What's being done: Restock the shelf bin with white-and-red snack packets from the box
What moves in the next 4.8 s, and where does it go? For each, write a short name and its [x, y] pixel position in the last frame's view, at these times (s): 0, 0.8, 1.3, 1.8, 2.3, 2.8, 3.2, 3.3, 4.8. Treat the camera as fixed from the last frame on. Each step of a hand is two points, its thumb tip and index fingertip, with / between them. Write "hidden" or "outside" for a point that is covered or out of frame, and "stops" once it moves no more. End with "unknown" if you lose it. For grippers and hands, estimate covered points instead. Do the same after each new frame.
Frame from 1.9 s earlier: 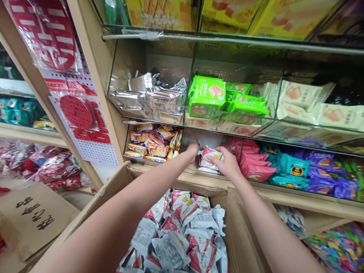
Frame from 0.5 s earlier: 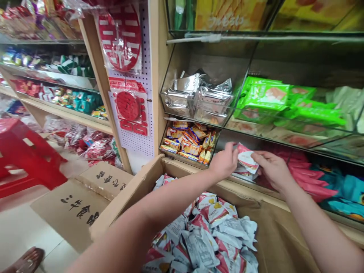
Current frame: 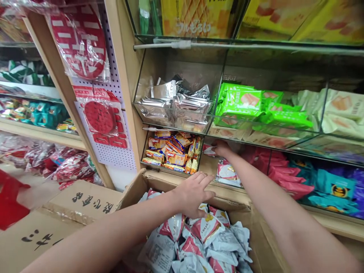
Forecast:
white-and-red snack packet: [210, 150] [208, 158] hidden hidden hidden hidden hidden hidden hidden
white-and-red snack packet: [227, 171] [227, 171] [210, 152] [208, 156] [206, 151] stops
left hand: [210, 219]/[216, 194] [207, 216]/[214, 196] stops
right hand: [210, 147]/[211, 146] [220, 167]/[225, 166] [210, 150]/[209, 146] [205, 159]/[205, 155] [206, 157]/[207, 147] [208, 155]/[210, 147] [208, 155]/[212, 146] [209, 154]/[212, 146] [211, 153]/[215, 148]

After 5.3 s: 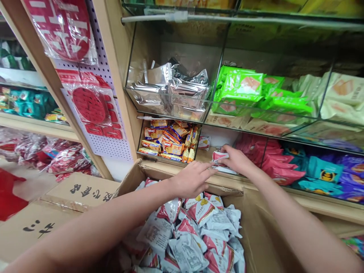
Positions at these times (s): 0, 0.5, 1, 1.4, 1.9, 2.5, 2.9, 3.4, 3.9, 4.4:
white-and-red snack packet: [220, 156] [218, 171] [215, 176] [227, 155] [204, 146] [203, 144] [202, 142] [204, 141] [205, 140] [207, 145]
left hand: [210, 187]/[218, 170] [209, 165]/[213, 173] [210, 171]/[212, 179] [205, 176]/[206, 168] [197, 180]/[204, 168] [197, 182]/[204, 168] [199, 180]/[205, 167] stops
right hand: [219, 161]/[219, 153] [228, 161]/[225, 160] [226, 170]/[223, 167] [229, 155]/[229, 151] [203, 148]/[206, 139] [202, 148]/[203, 139] [204, 146]/[205, 138] [203, 145]/[209, 134] [202, 144]/[210, 131] [216, 165]/[220, 157]

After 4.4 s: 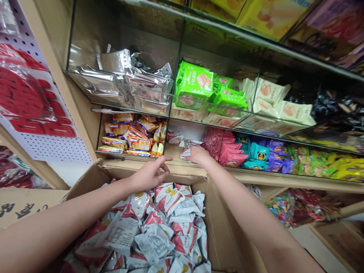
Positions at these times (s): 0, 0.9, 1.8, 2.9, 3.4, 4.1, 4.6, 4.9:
white-and-red snack packet: [186, 153] [170, 174] hidden [169, 141] [170, 141] [170, 137] [172, 142] [172, 142]
left hand: [167, 174]/[172, 161] [171, 166]/[172, 162] [162, 175]/[166, 174] [162, 177]/[167, 176] stops
right hand: [185, 160]/[189, 152] [174, 168]/[176, 159] unknown

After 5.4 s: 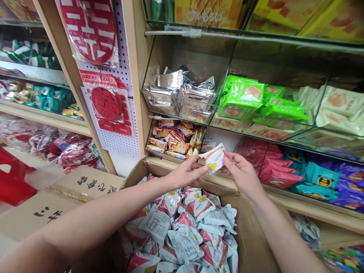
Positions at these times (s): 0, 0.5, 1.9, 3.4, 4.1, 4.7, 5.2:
white-and-red snack packet: [214, 159] [209, 180] [208, 149] [207, 150] [207, 150] hidden hidden
white-and-red snack packet: hidden hidden [218, 165] [207, 170] [202, 177] [207, 153] [207, 153]
left hand: [207, 168]/[205, 159] [210, 184]/[207, 181] [199, 176]/[199, 175] [208, 177]/[200, 167] [203, 163]/[200, 161] [194, 170]/[196, 170] [196, 172]/[197, 171]
right hand: [225, 157]/[221, 153] [220, 174]/[217, 175] [208, 150]/[208, 143] [218, 170]/[216, 168] [207, 179]/[208, 170] [208, 153]/[208, 150] [209, 152]/[210, 150]

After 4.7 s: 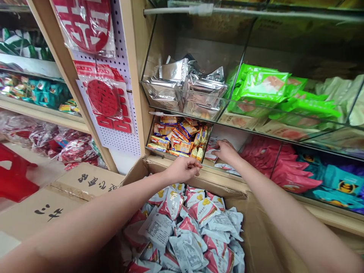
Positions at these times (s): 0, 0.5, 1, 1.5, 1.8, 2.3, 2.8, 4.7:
white-and-red snack packet: [224, 166] [224, 166] [224, 166] [222, 168] [231, 157] [214, 189] [215, 186] [211, 159]
left hand: [198, 171]/[201, 170] [200, 174]/[201, 172] [201, 185]/[197, 183] [213, 193]/[208, 188] [209, 179]/[214, 171] [216, 189]/[219, 180] [209, 171]/[206, 170] [198, 180]/[201, 179]
right hand: [213, 152]/[213, 149] [214, 151]/[215, 149] [234, 169]/[233, 164] [221, 169]/[219, 169] [232, 160]/[230, 155] [218, 194]/[215, 181] [218, 189]/[217, 180] [212, 161]/[213, 156]

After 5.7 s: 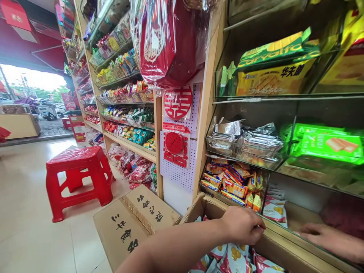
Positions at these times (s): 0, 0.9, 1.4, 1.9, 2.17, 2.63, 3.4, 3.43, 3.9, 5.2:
white-and-red snack packet: hidden [282, 233] [278, 234] [282, 229] [289, 233] [293, 220] [275, 199] [275, 200] [278, 205] [278, 205]
left hand: [262, 232]/[265, 229] [286, 234]/[288, 216] [262, 211]/[265, 221] [263, 206]/[267, 202] [283, 238]/[273, 212] [271, 229]/[269, 208] [274, 246]/[290, 254] [276, 248]/[291, 257] outside/[304, 272] [291, 248]/[283, 222]

